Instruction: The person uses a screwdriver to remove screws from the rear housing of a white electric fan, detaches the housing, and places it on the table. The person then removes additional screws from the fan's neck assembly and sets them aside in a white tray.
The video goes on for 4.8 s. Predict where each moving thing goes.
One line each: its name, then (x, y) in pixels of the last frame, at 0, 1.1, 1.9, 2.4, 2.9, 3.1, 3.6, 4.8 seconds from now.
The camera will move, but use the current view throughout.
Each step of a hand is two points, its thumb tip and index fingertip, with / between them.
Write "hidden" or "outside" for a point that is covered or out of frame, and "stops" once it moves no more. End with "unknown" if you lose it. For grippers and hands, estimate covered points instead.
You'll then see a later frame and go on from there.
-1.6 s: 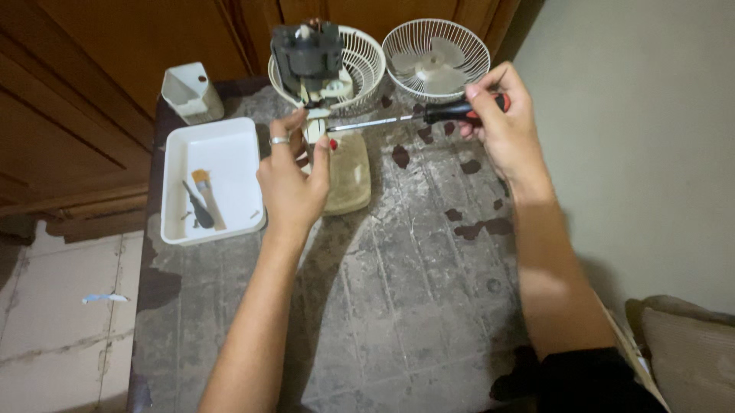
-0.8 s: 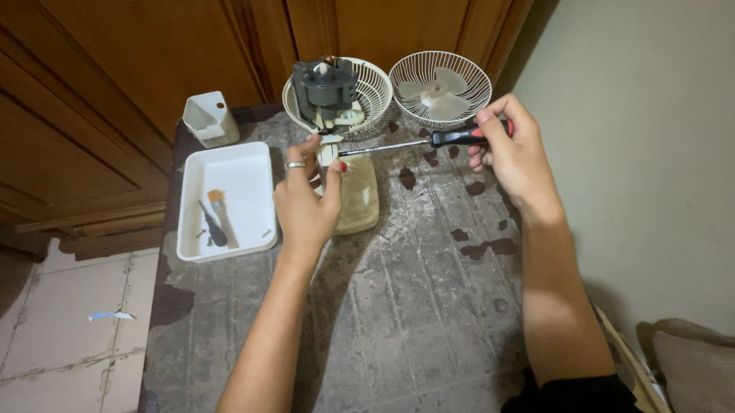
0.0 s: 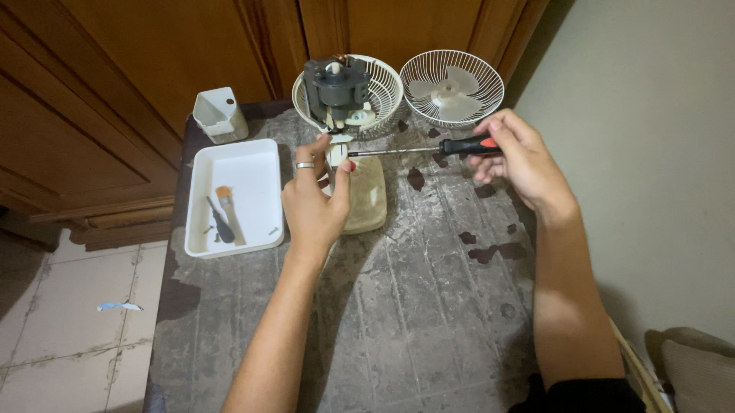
right hand: (491, 124)/(478, 133) (484, 128)/(475, 120) (485, 123)/(475, 122) (488, 129)/(487, 118) (488, 125)/(487, 114) (487, 129)/(488, 113) (489, 121)/(477, 131) (485, 134)/(484, 119)

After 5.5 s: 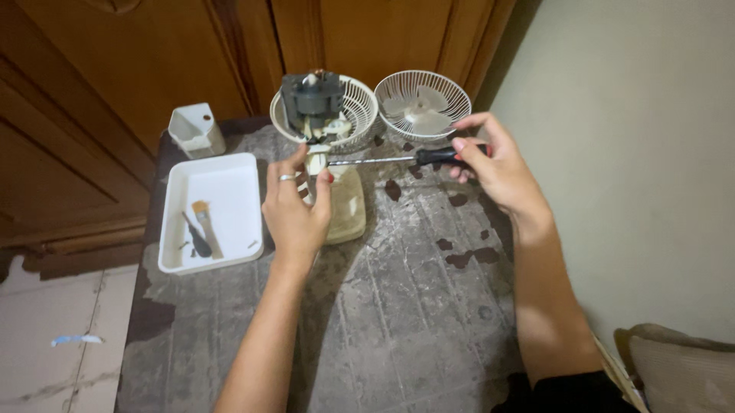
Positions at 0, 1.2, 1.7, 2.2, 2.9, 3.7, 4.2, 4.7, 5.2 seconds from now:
right hand: (458, 142)/(457, 130) (464, 132)/(459, 125) (453, 133)/(450, 130) (464, 127)/(447, 136) (458, 135)/(447, 129) (451, 154)/(451, 137) (454, 147)/(447, 131) (457, 139)/(444, 144) (459, 143)/(457, 124)

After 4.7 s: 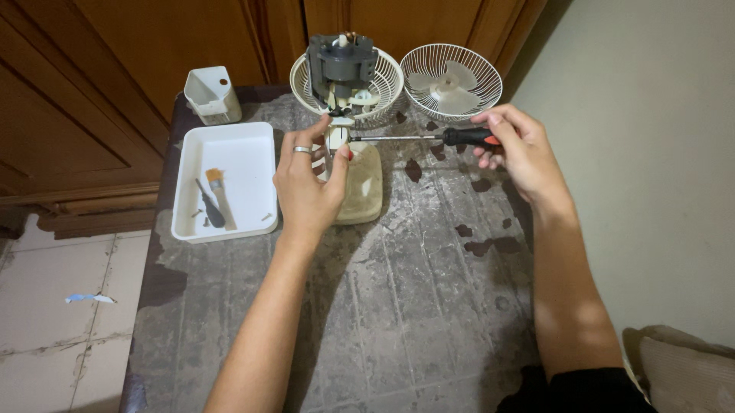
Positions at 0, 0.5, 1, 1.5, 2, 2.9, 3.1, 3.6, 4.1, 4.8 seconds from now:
right hand: (492, 117)/(476, 121) (495, 120)/(495, 99) (490, 134)/(497, 101) (489, 124)/(477, 125) (495, 123)/(493, 108) (494, 117)/(483, 113) (491, 120)/(486, 110) (496, 115)/(478, 114) (490, 126)/(494, 95) (497, 123)/(502, 94)

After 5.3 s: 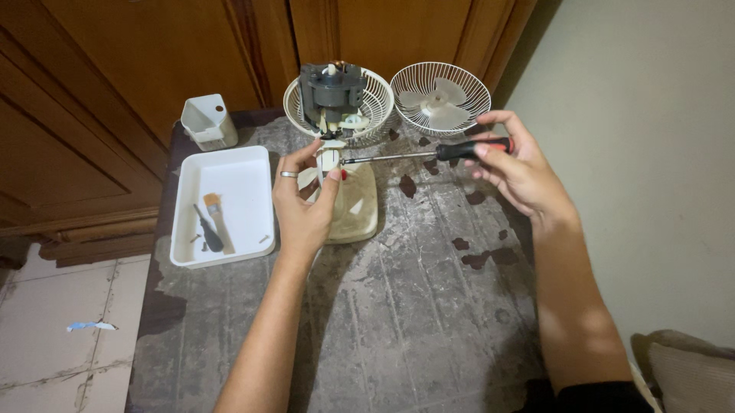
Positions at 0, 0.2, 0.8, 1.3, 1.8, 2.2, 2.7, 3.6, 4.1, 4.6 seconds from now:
screwdriver with black and red handle: (434, 154) (434, 155) (434, 158) (433, 158) (431, 161) (431, 174) (432, 162) (435, 147) (435, 156) (436, 158)
right hand: (478, 145)/(479, 121) (478, 151)/(478, 123) (479, 144)/(472, 132) (479, 139)/(466, 135) (468, 159)/(471, 131) (463, 165)/(452, 173) (459, 159)/(468, 152) (483, 131)/(486, 122) (482, 139)/(474, 139) (481, 139)/(467, 142)

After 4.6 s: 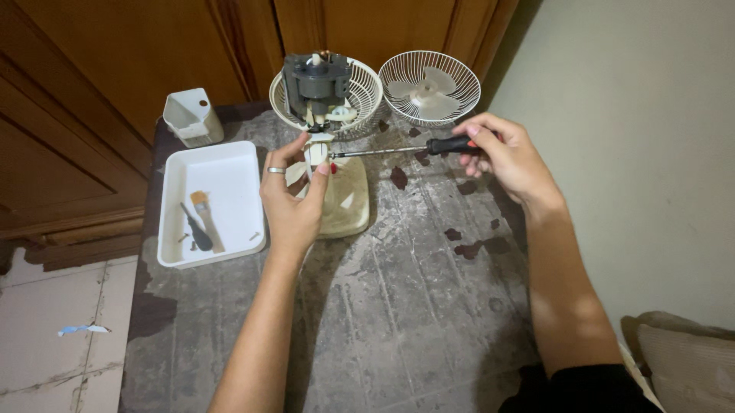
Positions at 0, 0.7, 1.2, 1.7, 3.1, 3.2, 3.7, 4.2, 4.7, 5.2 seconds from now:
screwdriver with black and red handle: (425, 148) (424, 146) (422, 150) (424, 145) (428, 143) (427, 144) (428, 148) (427, 155) (429, 162) (425, 165)
right hand: (470, 128)/(456, 131) (468, 130)/(457, 125) (467, 126)/(451, 133) (466, 139)/(465, 120) (467, 141)/(474, 115) (466, 138)/(470, 115) (468, 146)/(468, 125) (473, 141)/(459, 143) (470, 149)/(459, 137) (460, 178)/(456, 155)

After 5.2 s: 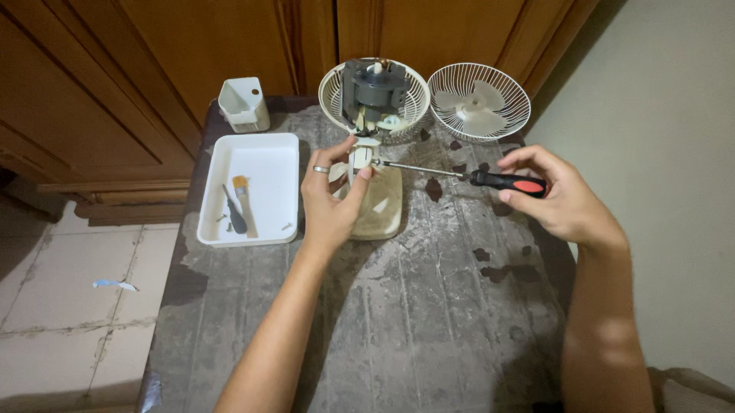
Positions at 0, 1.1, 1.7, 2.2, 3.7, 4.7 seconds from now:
screwdriver with black and red handle: (467, 177) (465, 193) (466, 190) (469, 186) (476, 167) (476, 167)
right hand: (502, 195)/(502, 171) (481, 210)/(488, 220) (488, 199)/(478, 191) (482, 201)/(490, 179) (550, 143)/(530, 154) (536, 153)/(528, 145)

